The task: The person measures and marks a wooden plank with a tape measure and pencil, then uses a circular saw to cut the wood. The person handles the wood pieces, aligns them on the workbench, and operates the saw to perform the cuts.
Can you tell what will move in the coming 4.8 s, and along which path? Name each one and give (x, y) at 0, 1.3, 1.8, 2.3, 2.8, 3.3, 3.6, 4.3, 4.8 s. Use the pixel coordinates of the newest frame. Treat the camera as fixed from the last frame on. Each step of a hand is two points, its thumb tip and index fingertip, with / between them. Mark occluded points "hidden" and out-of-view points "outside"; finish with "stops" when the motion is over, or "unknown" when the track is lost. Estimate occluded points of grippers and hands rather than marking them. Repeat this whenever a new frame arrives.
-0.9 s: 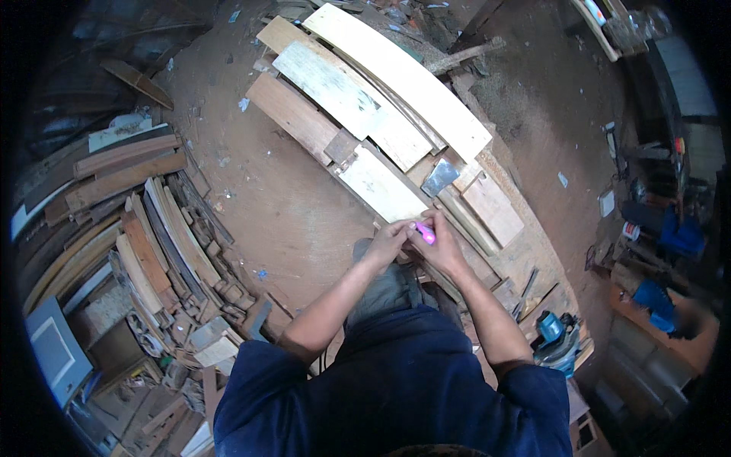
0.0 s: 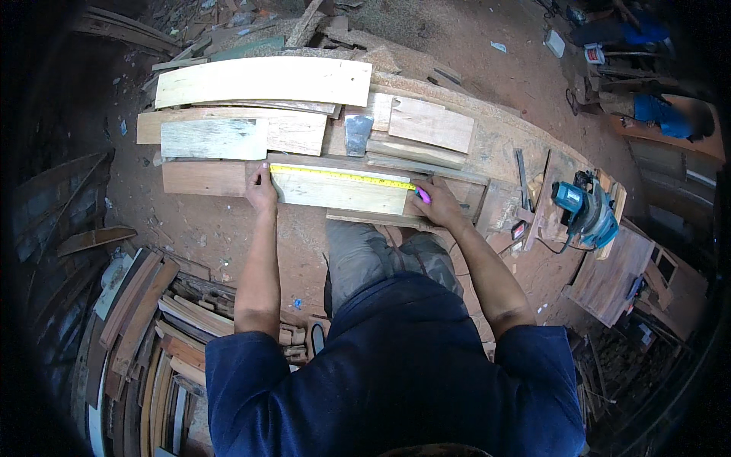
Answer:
pink tape measure: (423, 195) (308, 192) (353, 186) (354, 190) (382, 190) (380, 189) (384, 190) (380, 199) (392, 197)
short pale cream plank: (339, 190) (240, 181) (190, 179) stops
reddish-brown plank: (206, 178) (208, 231) (252, 207) (296, 184) (296, 184) (296, 184) (296, 184) (273, 195) (167, 206)
left hand: (265, 165)/(265, 168) (217, 256)/(225, 259) (282, 238)/(289, 233) (348, 200)/(353, 193) (223, 195)/(225, 195) (226, 194)/(228, 191) (227, 192)/(229, 190) (258, 205)/(264, 204) (161, 212)/(165, 209)
right hand: (415, 200)/(417, 182) (298, 185)/(318, 162) (345, 175)/(344, 172) (339, 202)/(346, 184) (369, 202)/(378, 183) (368, 201)/(377, 180) (372, 201)/(381, 180) (372, 208)/(378, 189) (381, 206)/(389, 192)

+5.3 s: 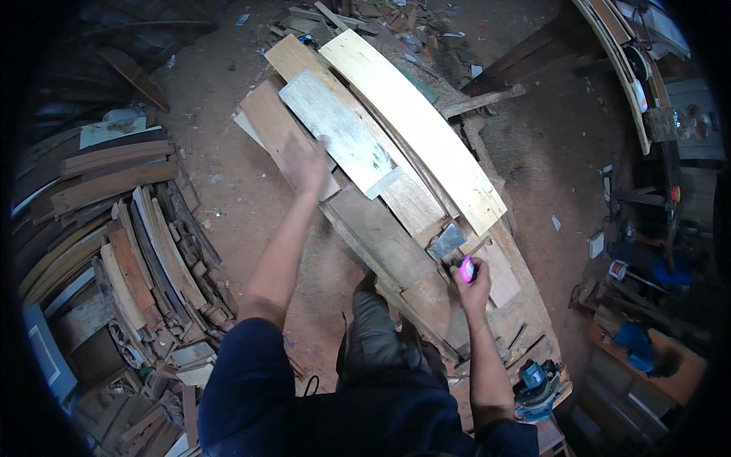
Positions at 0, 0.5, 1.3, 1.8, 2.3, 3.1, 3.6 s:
pink tape measure: (467, 268) (472, 252) stops
whitish plank with grey stains: (337, 134) (300, 128) (309, 136) stops
long tan plank: (365, 137) (365, 137) (374, 184) (389, 259) (392, 272) (397, 272) (373, 207)
left hand: (323, 141)/(285, 136) (331, 136)/(279, 126) (336, 157)/(347, 159) (375, 198)/(393, 181) (365, 213)/(387, 210) (349, 224)/(381, 223) (325, 152)/(343, 153)
right hand: (453, 270)/(469, 263) (470, 265)/(482, 255) (427, 279)/(434, 267) (450, 357)/(465, 350) (452, 360)/(461, 351) (446, 350)/(459, 336) (436, 293)/(452, 276)

